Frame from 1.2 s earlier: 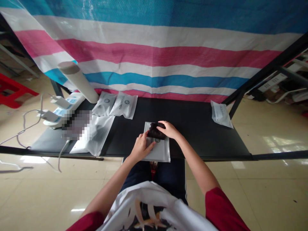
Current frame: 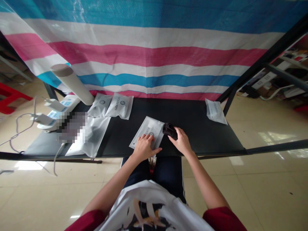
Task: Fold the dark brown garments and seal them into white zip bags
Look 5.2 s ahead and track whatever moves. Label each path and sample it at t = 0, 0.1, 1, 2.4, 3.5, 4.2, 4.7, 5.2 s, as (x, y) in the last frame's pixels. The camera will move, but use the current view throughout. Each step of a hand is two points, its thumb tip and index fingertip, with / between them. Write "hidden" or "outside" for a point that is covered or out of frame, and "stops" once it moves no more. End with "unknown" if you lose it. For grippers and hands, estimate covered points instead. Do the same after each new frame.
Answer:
dark brown garment: (169, 130) (171, 128) (163, 134) hidden hidden hidden hidden hidden
white zip bag: (148, 134) (148, 134) (148, 129) (147, 132) (146, 140) (149, 154) (153, 151) (154, 145)
left hand: (161, 149)/(154, 143) (158, 145)/(154, 142) (158, 140)/(158, 144) (160, 151)/(160, 142) (160, 156)/(161, 158) (164, 177)/(169, 180) (168, 173)/(169, 174) (167, 166)/(169, 169)
right hand: (170, 136)/(172, 127) (172, 134)/(174, 129) (162, 128)/(161, 128) (164, 141)/(164, 141) (158, 143)/(163, 143) (159, 140)/(163, 142) (163, 153)/(161, 150) (163, 152)/(165, 160)

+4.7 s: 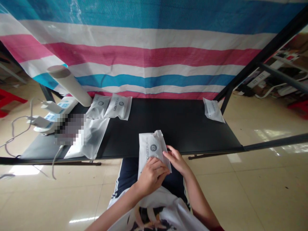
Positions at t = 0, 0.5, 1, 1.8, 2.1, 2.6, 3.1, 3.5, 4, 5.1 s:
white zip bag: (153, 150) (154, 144) (155, 155) (147, 137) (168, 129) (196, 104) stops
white zip bag: (90, 138) (90, 138) (90, 138) (90, 138) (90, 138) (90, 138) (94, 136) (154, 145) (155, 146) (144, 139)
left hand: (168, 172)/(170, 173) (168, 165)/(169, 168) (170, 179)/(171, 183) (161, 158)/(162, 160) (158, 158)/(159, 160) (131, 148)/(133, 148) (99, 138)/(96, 131) (158, 148)/(157, 138) (158, 140)/(157, 133) (158, 152)/(156, 155)
right hand: (163, 152)/(161, 150) (163, 152)/(165, 160) (163, 139)/(167, 146) (157, 144)/(157, 148) (179, 131)/(177, 132) (193, 118)/(196, 112) (183, 125)/(184, 121) (172, 126)/(171, 126) (166, 127)/(164, 127) (159, 152)/(157, 148)

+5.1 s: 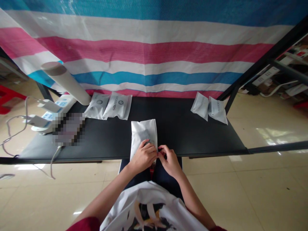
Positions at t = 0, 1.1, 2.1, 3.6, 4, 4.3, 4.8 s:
white zip bag: (144, 140) (152, 140) (152, 138) (159, 150) stops
dark brown garment: hidden hidden (169, 132) (155, 131) (154, 130) stops
left hand: (157, 155)/(156, 157) (163, 158)/(159, 138) (159, 145)/(155, 130) (139, 137)/(129, 124) (137, 136)/(141, 129) (139, 133)/(142, 123) (138, 132)/(140, 128)
right hand: (159, 154)/(157, 150) (161, 129)/(161, 131) (167, 134)/(169, 132) (173, 128)/(175, 128) (172, 128)/(172, 127) (171, 128)/(173, 127) (171, 134)/(168, 132)

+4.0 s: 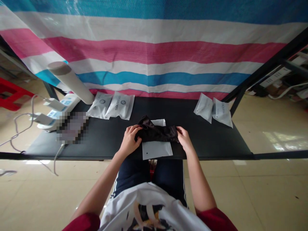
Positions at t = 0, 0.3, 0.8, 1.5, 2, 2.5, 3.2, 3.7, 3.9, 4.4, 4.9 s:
dark brown garment: (156, 132) (157, 130) (155, 130) (156, 132) (160, 132) (150, 133) (150, 134) (151, 134) (151, 133) (151, 132) (148, 132)
left hand: (139, 137)/(143, 130) (141, 133)/(144, 124) (139, 133)/(142, 128) (139, 146)/(139, 144) (160, 140)/(155, 135) (110, 140)/(107, 142) (145, 140)/(145, 133) (148, 143)/(141, 127) (146, 140)/(140, 126) (142, 136)/(138, 126) (117, 129)/(114, 125)
right hand: (174, 130)/(174, 129) (173, 129)/(175, 129) (173, 136)/(170, 133) (173, 134)/(174, 133) (176, 130)/(175, 127) (179, 129)/(185, 121) (181, 130)/(179, 132) (168, 135)/(170, 126) (165, 135)/(169, 123) (168, 131)/(170, 122) (169, 131)/(171, 122)

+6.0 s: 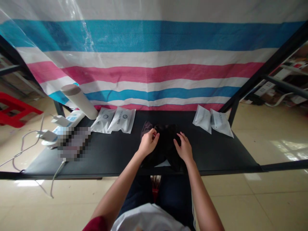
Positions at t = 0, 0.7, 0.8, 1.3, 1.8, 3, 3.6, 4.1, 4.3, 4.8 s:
dark brown garment: (162, 146) (162, 145) (162, 145) (160, 146) (159, 145) (158, 140) stops
left hand: (159, 134)/(157, 137) (158, 144)/(160, 142) (152, 147)/(154, 144) (137, 164)/(147, 154) (139, 156)/(145, 153) (143, 143)/(141, 147) (145, 148)/(147, 146) (146, 146)/(145, 148) (146, 146)/(144, 149) (145, 151)/(148, 146)
right hand: (175, 140)/(177, 134) (174, 140)/(175, 134) (175, 140)/(176, 134) (172, 168)/(169, 154) (179, 167)/(170, 154) (170, 157)/(169, 142) (170, 158)/(170, 142) (171, 151)/(171, 142) (169, 158)/(170, 141) (173, 149)/(172, 151)

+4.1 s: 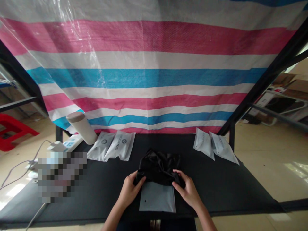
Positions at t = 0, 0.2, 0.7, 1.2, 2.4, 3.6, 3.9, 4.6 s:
dark brown garment: (159, 167) (160, 169) (161, 169) (159, 169) (158, 171) (159, 180) stops
left hand: (145, 177)/(144, 180) (145, 177)/(143, 182) (144, 184)/(148, 178) (143, 175)/(141, 174) (143, 173)/(139, 161) (138, 190)/(144, 190) (144, 187)/(140, 177) (151, 206)/(148, 183)
right hand: (173, 183)/(172, 172) (171, 193)/(172, 170) (175, 181)/(174, 183) (176, 177)/(176, 176) (172, 169)/(175, 158) (182, 166)/(179, 175) (179, 181)/(181, 171) (170, 157)/(173, 150)

